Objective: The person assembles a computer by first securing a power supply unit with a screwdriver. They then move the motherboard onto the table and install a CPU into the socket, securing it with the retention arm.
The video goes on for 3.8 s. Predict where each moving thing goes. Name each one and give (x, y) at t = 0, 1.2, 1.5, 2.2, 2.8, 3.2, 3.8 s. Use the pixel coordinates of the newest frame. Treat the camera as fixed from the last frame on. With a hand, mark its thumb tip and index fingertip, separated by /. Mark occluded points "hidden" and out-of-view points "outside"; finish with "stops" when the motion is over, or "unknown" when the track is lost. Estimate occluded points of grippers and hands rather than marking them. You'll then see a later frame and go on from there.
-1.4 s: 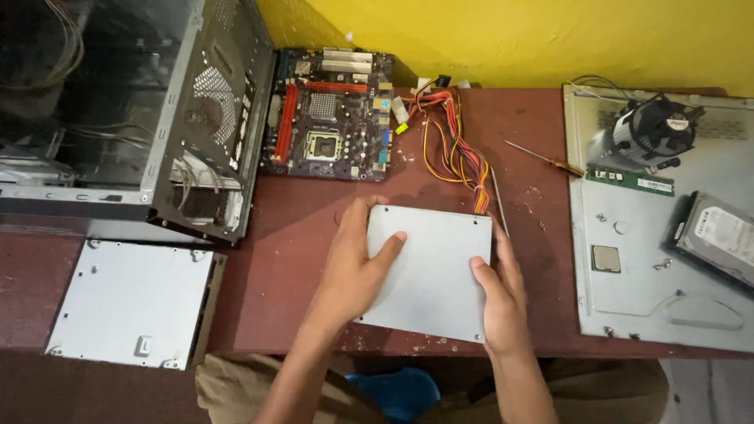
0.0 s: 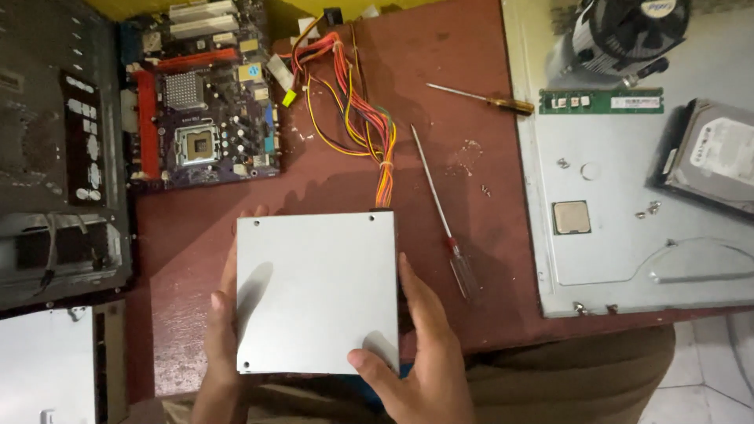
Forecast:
silver power supply unit with colored cables: (317, 292) (317, 289) (321, 299) (284, 289) (284, 289) (284, 289) (278, 185)
left hand: (216, 293)/(248, 220) (250, 294)/(248, 221) (246, 302)/(250, 227) (371, 335)/(351, 231) (450, 293)/(423, 197) (271, 333)/(259, 285) (278, 264)/(284, 260)
right hand: (356, 351)/(404, 258) (369, 317)/(395, 243) (376, 324)/(394, 258) (425, 359)/(405, 348) (436, 368)/(426, 352) (422, 341)/(433, 260) (299, 297)/(315, 225)

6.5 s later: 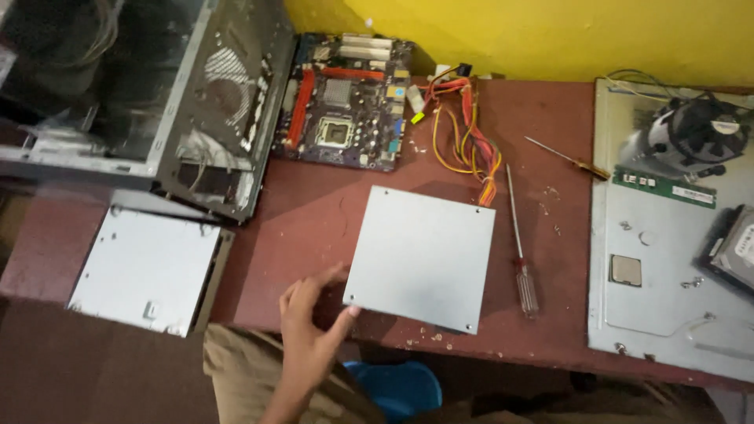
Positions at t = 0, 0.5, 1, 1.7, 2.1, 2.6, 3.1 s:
silver power supply unit with colored cables: (421, 259) (420, 276) stops
long screwdriver with clear red handle: (520, 253) (520, 253) (520, 253) (685, 267) outside outside (702, 247)
left hand: (351, 305)/(342, 269) (324, 316)/(318, 259) (366, 295)/(381, 270) (659, 136)/(641, 142) (532, 218)/(539, 225) (566, 183)/(566, 202) (407, 186)/(410, 191)

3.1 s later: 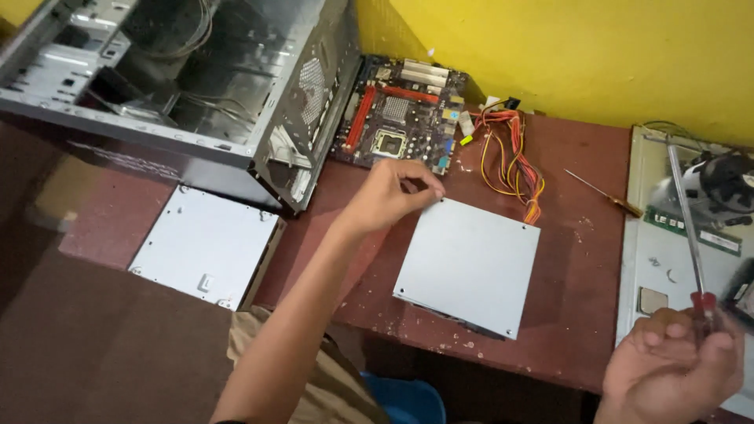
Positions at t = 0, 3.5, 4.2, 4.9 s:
long screwdriver with clear red handle: (696, 271) (607, 299) (520, 226) (514, 217)
small metal screw: (441, 199) (435, 217) (436, 211) (441, 213)
left hand: (442, 191)/(444, 196) (431, 216)/(436, 217) (429, 212)/(443, 210) (430, 213)/(444, 211)
right hand: (720, 341)/(712, 314) (733, 342)/(707, 319) (589, 234)/(580, 217) (578, 211)/(570, 202)

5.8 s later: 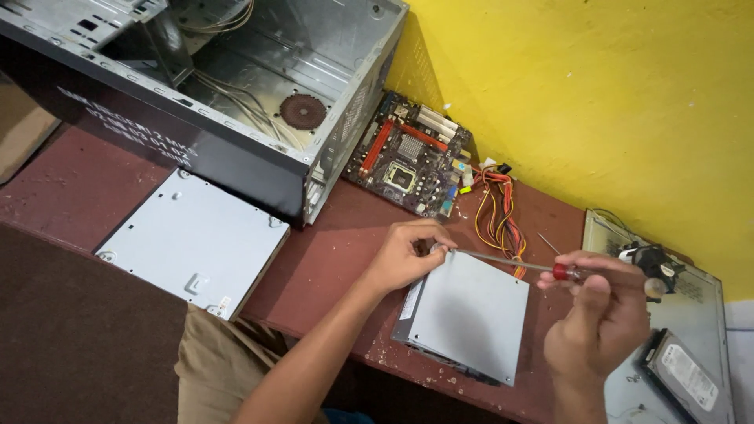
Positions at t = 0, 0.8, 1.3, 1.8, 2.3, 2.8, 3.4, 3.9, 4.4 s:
long screwdriver with clear red handle: (545, 269) (524, 209) (495, 210) (496, 208) (496, 219) (486, 232) (477, 239) (478, 230) (480, 223)
left hand: (444, 247)/(456, 250) (468, 253)/(467, 246) (452, 252)/(460, 248) (451, 251)/(471, 241) (463, 270)/(470, 243) (458, 268)/(456, 243) (446, 257)/(450, 255) (435, 255)/(438, 250) (435, 257)/(439, 259)
right hand: (603, 276)/(580, 266) (504, 176)/(521, 222) (507, 182)/(527, 183) (523, 190)/(509, 167) (503, 195)/(517, 198) (487, 197)/(546, 220) (511, 162)/(490, 218) (577, 190)/(519, 195) (471, 197)/(487, 183)

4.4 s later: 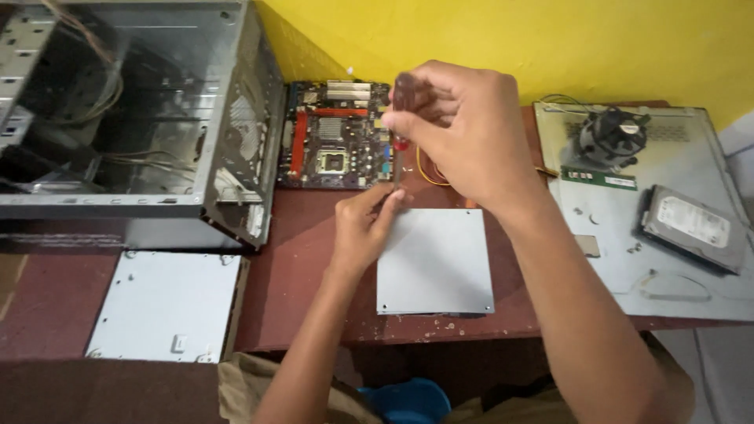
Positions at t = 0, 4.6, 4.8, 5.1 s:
long screwdriver with clear red handle: (401, 141) hidden (577, 315) (564, 283)
left hand: (400, 193)/(407, 193) (454, 301)/(450, 302) (453, 306)/(451, 302) (450, 298)/(452, 288)

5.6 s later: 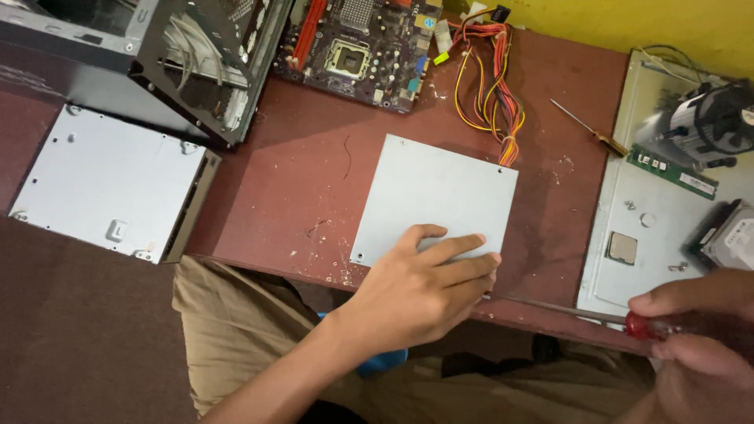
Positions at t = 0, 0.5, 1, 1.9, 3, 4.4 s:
long screwdriver with clear red handle: (619, 320) (594, 298) (590, 298) (586, 289) (573, 308) (590, 319)
left hand: (484, 290)/(483, 284) (506, 299)/(523, 287) (508, 313)/(527, 289) (512, 307)/(524, 296) (518, 324)/(522, 306) (517, 318)/(544, 308)
right hand: (669, 333)/(634, 307) (650, 246)/(641, 284) (658, 302)/(643, 284) (631, 238)/(687, 257) (600, 239)/(700, 340) (687, 338)/(636, 262)

